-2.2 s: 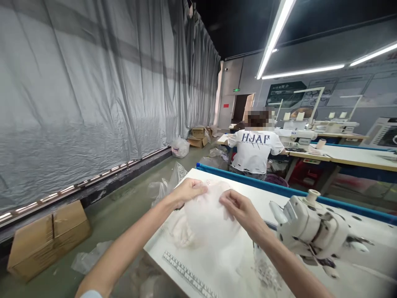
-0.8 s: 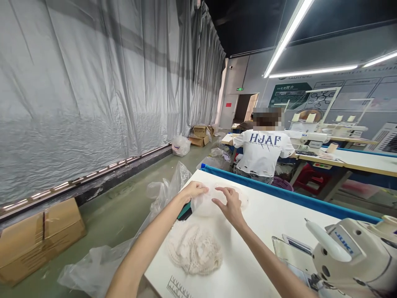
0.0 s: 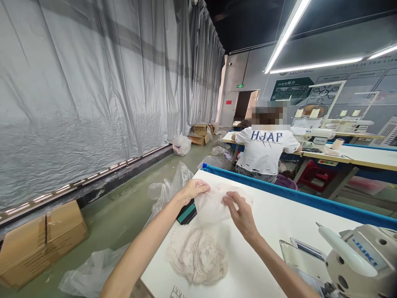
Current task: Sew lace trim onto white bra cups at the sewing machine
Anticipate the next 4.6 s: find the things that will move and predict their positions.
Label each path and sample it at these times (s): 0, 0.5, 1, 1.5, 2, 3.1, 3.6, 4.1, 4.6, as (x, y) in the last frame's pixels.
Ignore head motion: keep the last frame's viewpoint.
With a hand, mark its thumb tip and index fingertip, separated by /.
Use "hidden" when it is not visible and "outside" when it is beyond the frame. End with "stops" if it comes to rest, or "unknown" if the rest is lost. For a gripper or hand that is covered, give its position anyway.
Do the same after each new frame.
sheer white mesh piece: (215, 206) (231, 213) (210, 196) (200, 248) (202, 254) stops
sheer white mesh piece: (205, 204) (194, 200) (165, 193) (169, 197) (190, 198) (190, 200) stops
left hand: (213, 187)/(210, 189) (200, 177)/(199, 179) (171, 176)/(171, 177) (178, 184)/(180, 183) (195, 184)/(204, 183) (197, 188)/(195, 185) (214, 211)/(215, 197) outside outside
right hand: (225, 197)/(224, 200) (231, 186)/(229, 188) (211, 178)/(212, 179) (204, 220)/(207, 223) (204, 196)/(204, 185) (252, 282)/(245, 273) unknown

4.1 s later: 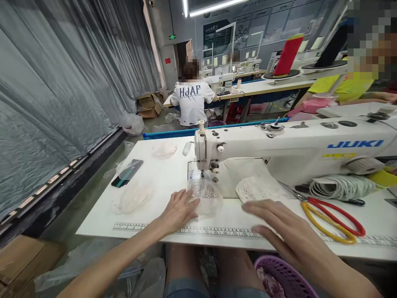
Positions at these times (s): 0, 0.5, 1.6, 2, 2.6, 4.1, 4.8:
white lace bra cup: (205, 197) (203, 201) (197, 203) (200, 202) (201, 194) (202, 183) (201, 178)
left hand: (195, 213)/(200, 200) (191, 190)/(197, 185) (202, 185)/(200, 189) (194, 180)/(198, 179) (199, 179)/(200, 182) (203, 192)/(206, 193) (203, 189)/(206, 188)
right hand: (257, 234)/(245, 213) (218, 193)/(217, 188) (204, 196)/(202, 191) (205, 198)/(204, 190) (206, 186)/(206, 180) (212, 193)/(212, 198) (208, 199)/(207, 189)

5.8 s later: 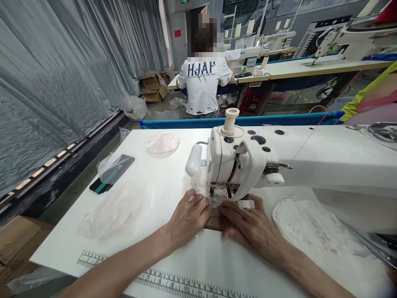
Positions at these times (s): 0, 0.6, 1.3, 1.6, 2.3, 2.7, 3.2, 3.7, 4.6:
white lace bra cup: (208, 189) (205, 182) (191, 296) (189, 273) outside outside outside outside outside
left hand: (206, 207)/(214, 205) (206, 204)/(210, 201) (201, 248)/(206, 245) (201, 230)/(193, 223) outside/(217, 279) outside outside outside outside
right hand: (223, 228)/(220, 210) (225, 219)/(221, 205) (207, 233)/(214, 212) (206, 240)/(211, 234) outside outside outside outside outside

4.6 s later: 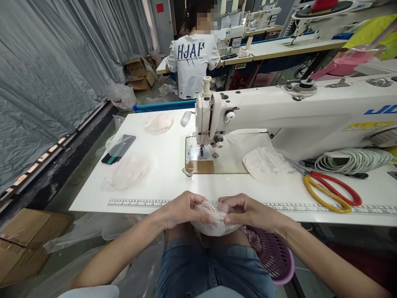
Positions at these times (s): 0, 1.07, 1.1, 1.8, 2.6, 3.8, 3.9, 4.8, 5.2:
white lace bra cup: (213, 219) (209, 226) (208, 225) (192, 181) (196, 162) (189, 154) (189, 154) (186, 191) (198, 219)
left hand: (217, 219)/(215, 216) (212, 210)/(211, 210) (212, 210)/(210, 210) (198, 157)/(195, 161) (193, 152)/(201, 155) (202, 163)/(203, 166) (200, 163)/(203, 164) (206, 211)/(210, 199) (207, 202)/(201, 201)
right hand: (225, 221)/(225, 224) (225, 214)/(218, 216) (224, 213)/(218, 217) (208, 170)/(204, 176) (212, 159)/(203, 160) (208, 162)/(205, 163) (208, 162)/(204, 161) (202, 177)/(203, 176) (205, 206)/(207, 194)

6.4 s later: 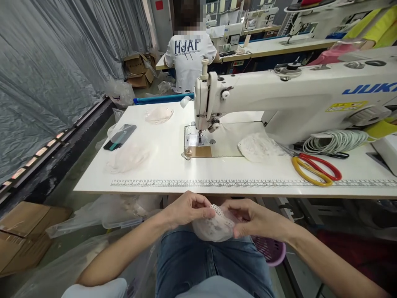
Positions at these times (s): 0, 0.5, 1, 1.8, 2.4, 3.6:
white lace bra cup: (215, 224) (219, 218) (213, 222) (209, 228) (190, 170) (195, 144)
left hand: (219, 214)/(214, 217) (222, 230)/(219, 218) (213, 216)/(211, 219) (210, 220)/(208, 222) (199, 151)/(193, 154) unknown
right hand: (228, 232)/(225, 226) (225, 219)/(232, 221) (216, 222)/(223, 226) (212, 219)/(219, 226) (213, 148)/(209, 149) (206, 152)/(203, 148)

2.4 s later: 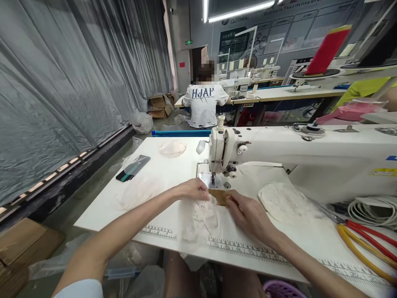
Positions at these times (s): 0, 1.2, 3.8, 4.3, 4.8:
white lace bra cup: (200, 222) (206, 189) (199, 208) (203, 218) outside
right hand: (228, 199)/(223, 198) (219, 202)/(215, 194) unknown

